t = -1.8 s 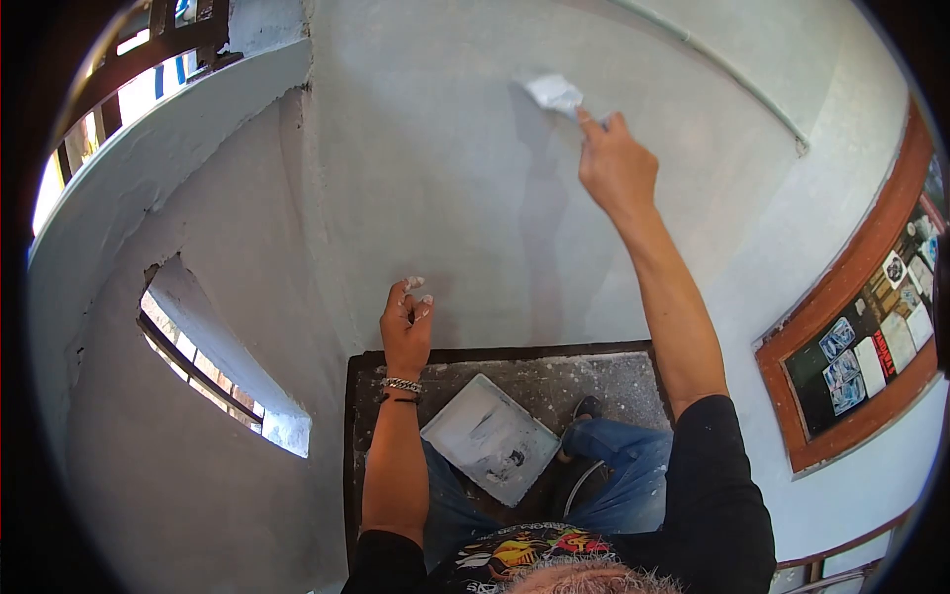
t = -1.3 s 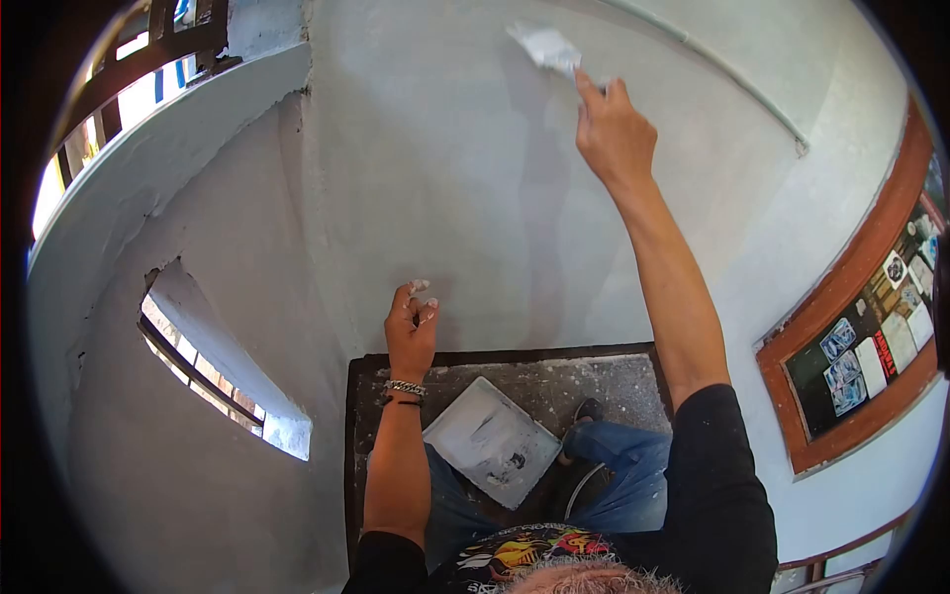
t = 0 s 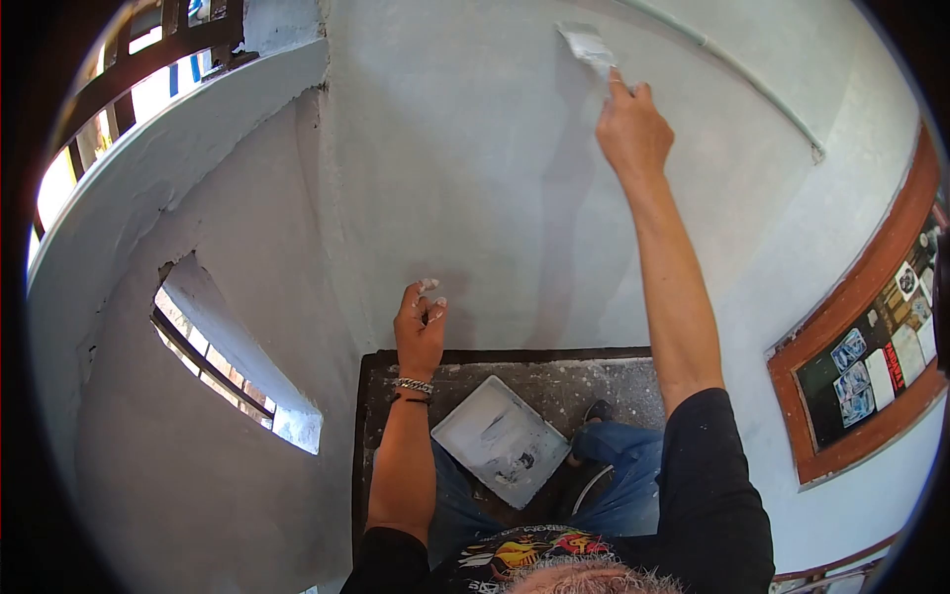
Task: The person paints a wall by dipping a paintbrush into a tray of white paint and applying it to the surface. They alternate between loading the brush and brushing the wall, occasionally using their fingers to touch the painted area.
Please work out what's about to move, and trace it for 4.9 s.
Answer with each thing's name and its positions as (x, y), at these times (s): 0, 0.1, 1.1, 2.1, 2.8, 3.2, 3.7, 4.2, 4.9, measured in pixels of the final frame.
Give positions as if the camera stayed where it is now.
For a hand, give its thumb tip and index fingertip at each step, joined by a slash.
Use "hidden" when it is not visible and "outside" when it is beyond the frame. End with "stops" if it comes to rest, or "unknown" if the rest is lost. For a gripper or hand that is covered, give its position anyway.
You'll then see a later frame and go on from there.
flat paintbrush coated in white paint: (600, 61) (569, 53) (555, 49) (628, 53) (612, 156) (663, 166) (664, 211) (635, 242) (608, 295)
left hand: (444, 302)/(436, 288) (449, 302)/(441, 288) (451, 305)/(445, 291) (466, 303)/(459, 290) (450, 309)/(446, 294) (457, 294)/(455, 282) (492, 287)/(491, 275) (464, 293)/(460, 279) (456, 297)/(454, 279)
right hand: (605, 101)/(604, 71) (582, 95)/(581, 66) (581, 99)/(575, 62) (642, 94)/(636, 63) (631, 201)/(620, 167) (667, 207)/(666, 179) (677, 230)/(673, 213) (631, 278)/(637, 254) (615, 318)/(615, 301)

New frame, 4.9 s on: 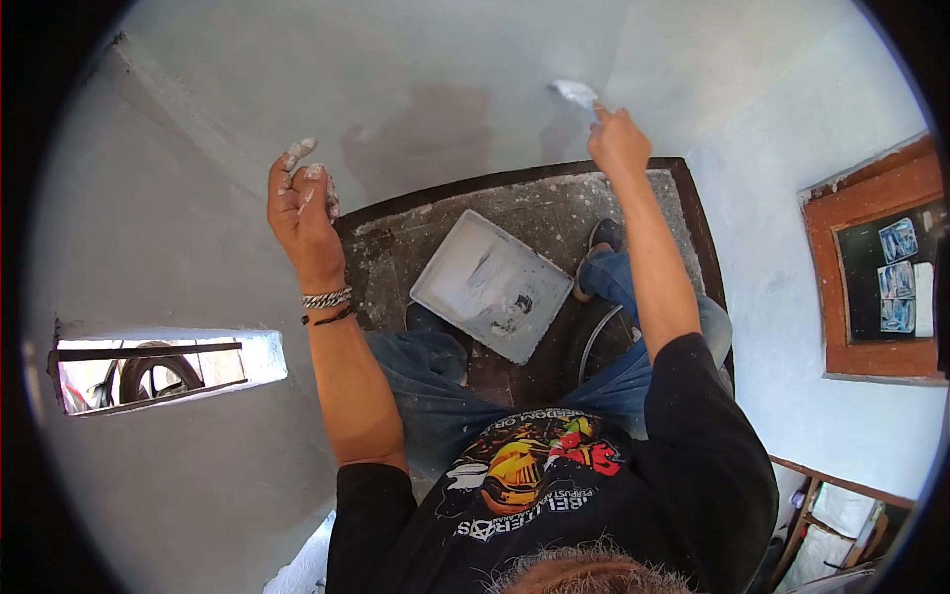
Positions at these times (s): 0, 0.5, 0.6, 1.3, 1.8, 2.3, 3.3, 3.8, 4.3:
flat paintbrush coated in white paint: (586, 98) (551, 150) (555, 166) (505, 138) (468, 95) (476, 184) (495, 259) (468, 300) (516, 285)
left hand: (314, 166)/(310, 140) (303, 168)/(299, 138) (303, 169)/(299, 140) (292, 176)/(288, 144) (257, 196)/(252, 171) (258, 194)/(253, 169) (271, 178)/(271, 162) (278, 180)/(276, 161) (290, 165)/(286, 143)
right hand: (600, 128)/(598, 105) (554, 189)/(558, 161) (561, 195)/(563, 171) (511, 179)/(512, 148) (477, 151)/(473, 112) (488, 220)/(482, 188) (506, 271)/(505, 261) (482, 316)/(484, 306) (531, 296)/(538, 295)

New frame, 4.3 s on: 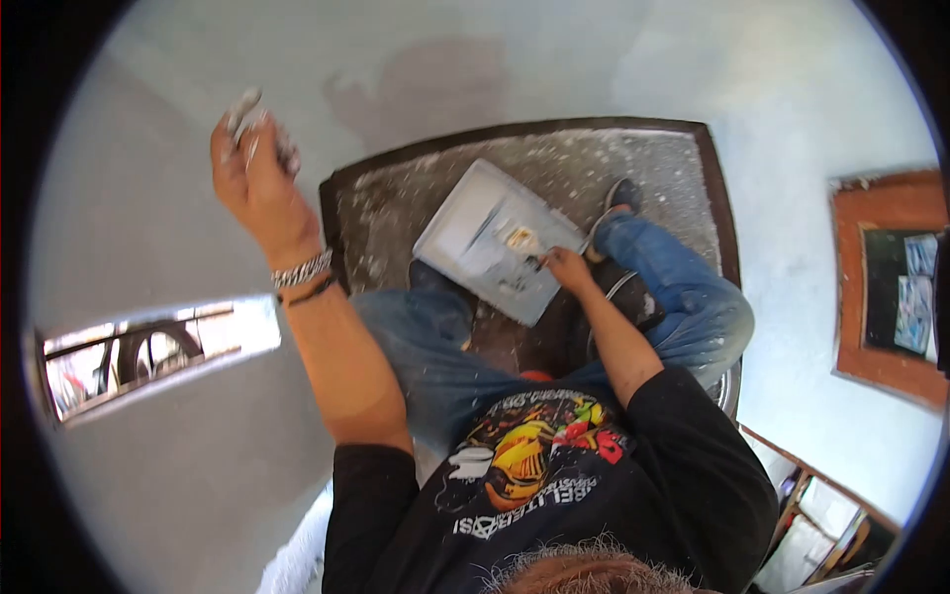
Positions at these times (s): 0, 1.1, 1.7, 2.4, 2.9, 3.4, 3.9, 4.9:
flat paintbrush coated in white paint: (527, 244) (634, 108) (649, 134) (628, 134) (656, 115) (668, 56) (623, 132) (478, 257)
left hand: (263, 113)/(259, 88) (329, 85)/(318, 60) (314, 99)/(302, 73) (346, 96)/(331, 69) (344, 93)/(328, 64) (347, 90)/(333, 62) (342, 91)/(329, 62) (264, 133)/(260, 107)
right hand: (543, 256)/(551, 255) (639, 119)/(643, 128) (650, 148)/(654, 156) (625, 145)/(629, 153) (658, 136)/(661, 142) (678, 79)/(678, 88) (631, 147)/(635, 146) (490, 276)/(489, 265)

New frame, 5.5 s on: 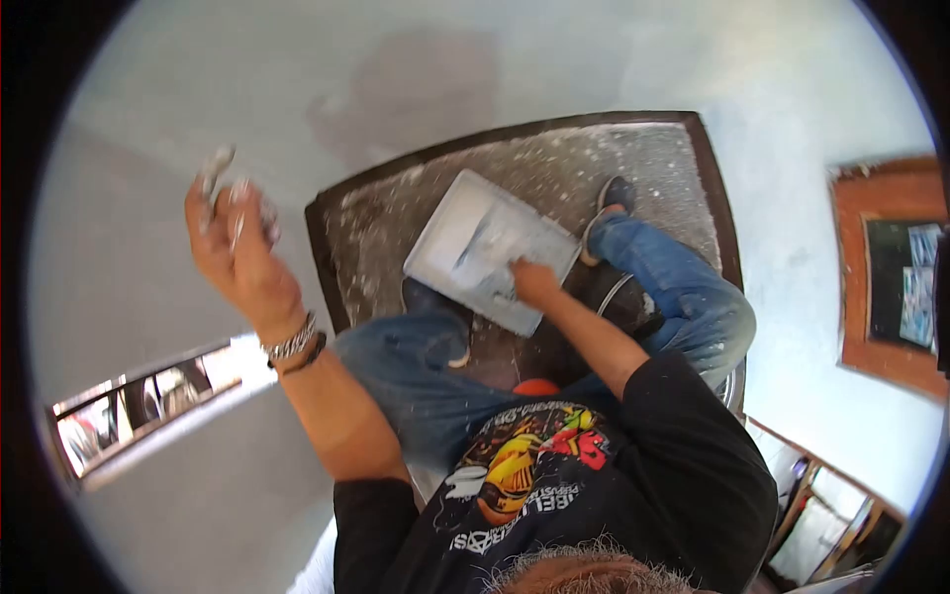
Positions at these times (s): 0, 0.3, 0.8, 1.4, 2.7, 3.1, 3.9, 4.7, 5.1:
flat paintbrush coated in white paint: (503, 258) (494, 251) (474, 258) (503, 254) (522, 256) (549, 229) (652, 125) (632, 116) (683, 90)
left hand: (245, 182)/(227, 151) (257, 169)/(241, 137) (236, 185)/(227, 156) (237, 184)/(222, 160) (234, 191)/(219, 162) (242, 182)/(228, 151) (343, 116)/(323, 89) (335, 155)/(314, 134) (355, 146)/(337, 123)
right hand: (520, 281)/(514, 268) (516, 266)/(507, 253) (494, 266)/(484, 258) (528, 264)/(529, 257) (550, 279)/(552, 276) (578, 245)/(567, 247) (653, 136)/(647, 142) (635, 126)/(631, 134) (690, 110)/(680, 116)

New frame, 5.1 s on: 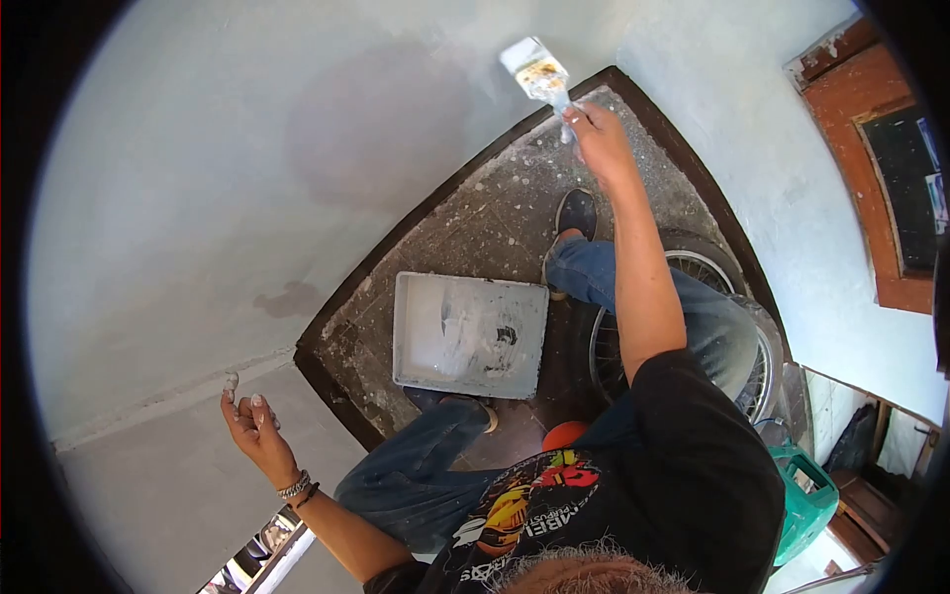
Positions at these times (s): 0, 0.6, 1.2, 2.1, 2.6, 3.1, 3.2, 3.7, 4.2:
flat paintbrush coated in white paint: (548, 85) (534, 90) (524, 29) (503, 24) hidden hidden hidden hidden hidden
right hand: (568, 108)/(563, 119) (552, 109)/(549, 119) (563, 50)/(549, 66) (555, 33)/(548, 62) unknown

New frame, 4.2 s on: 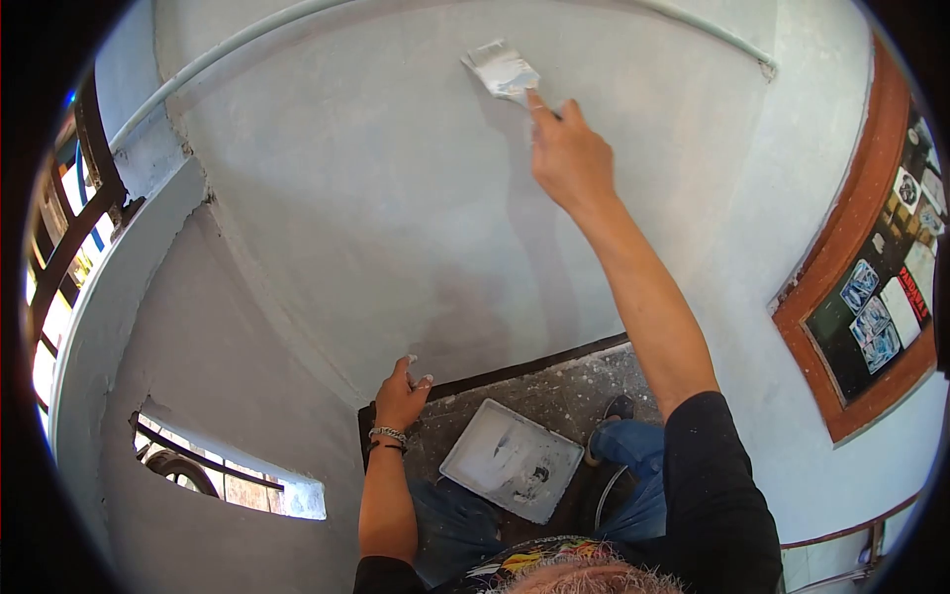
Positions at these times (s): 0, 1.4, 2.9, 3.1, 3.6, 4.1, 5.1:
flat paintbrush coated in white paint: (518, 85) (491, 83) (618, 143) (618, 224) (613, 239) (656, 286) (649, 290)
left hand: (429, 380)/(412, 361) (422, 385)/(405, 366) (437, 384)/(420, 365) (438, 383)/(424, 366) (442, 387)/(431, 368) (412, 133)/(405, 82) (405, 119)/(407, 64)
right hand: (543, 125)/(535, 90) (513, 134)/(504, 96) (627, 183)/(626, 156) (639, 252)/(637, 226) (626, 270)/(625, 245) (663, 317)/(666, 298) (661, 323)/(663, 303)

